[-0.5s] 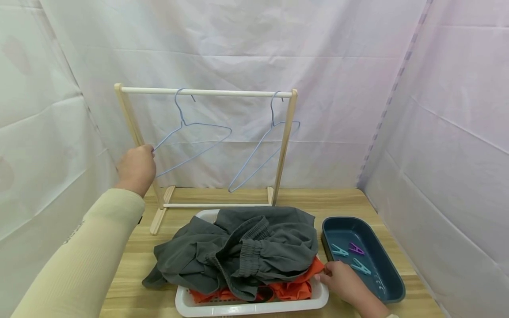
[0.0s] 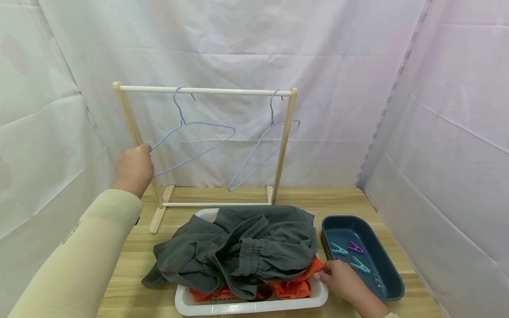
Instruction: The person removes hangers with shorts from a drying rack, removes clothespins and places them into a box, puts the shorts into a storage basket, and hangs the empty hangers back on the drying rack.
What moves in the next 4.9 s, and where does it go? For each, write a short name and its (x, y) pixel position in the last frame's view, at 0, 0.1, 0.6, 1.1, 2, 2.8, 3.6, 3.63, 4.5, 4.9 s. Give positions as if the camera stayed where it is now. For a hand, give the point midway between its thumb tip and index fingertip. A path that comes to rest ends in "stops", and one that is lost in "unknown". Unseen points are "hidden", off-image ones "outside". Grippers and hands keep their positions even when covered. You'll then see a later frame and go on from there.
left hand: (146, 152) (146, 152) (143, 157) (137, 167) (159, 214) (184, 235) (184, 237) stops
right hand: (319, 282) (319, 282) (318, 278) (324, 267) (318, 241) (305, 218) (302, 218) (302, 218) (299, 221) (302, 223)

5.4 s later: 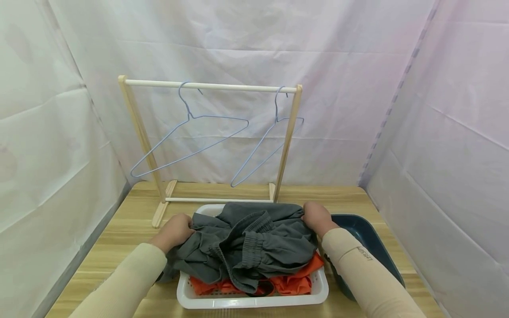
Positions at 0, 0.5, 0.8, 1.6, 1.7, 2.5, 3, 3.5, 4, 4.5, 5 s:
dark gray shorts: (243, 243) (244, 241) (247, 239) (255, 247) (256, 247) (255, 254) stops
left hand: (189, 233) (193, 220) (205, 211) (234, 235) (237, 240) (240, 259) (231, 259) (231, 263) (231, 264) (232, 263) (230, 256)
right hand: (305, 220) (301, 217) (296, 217) (288, 246) (287, 252) (285, 275) (302, 261) (298, 264) (296, 262) (293, 259) (296, 255)

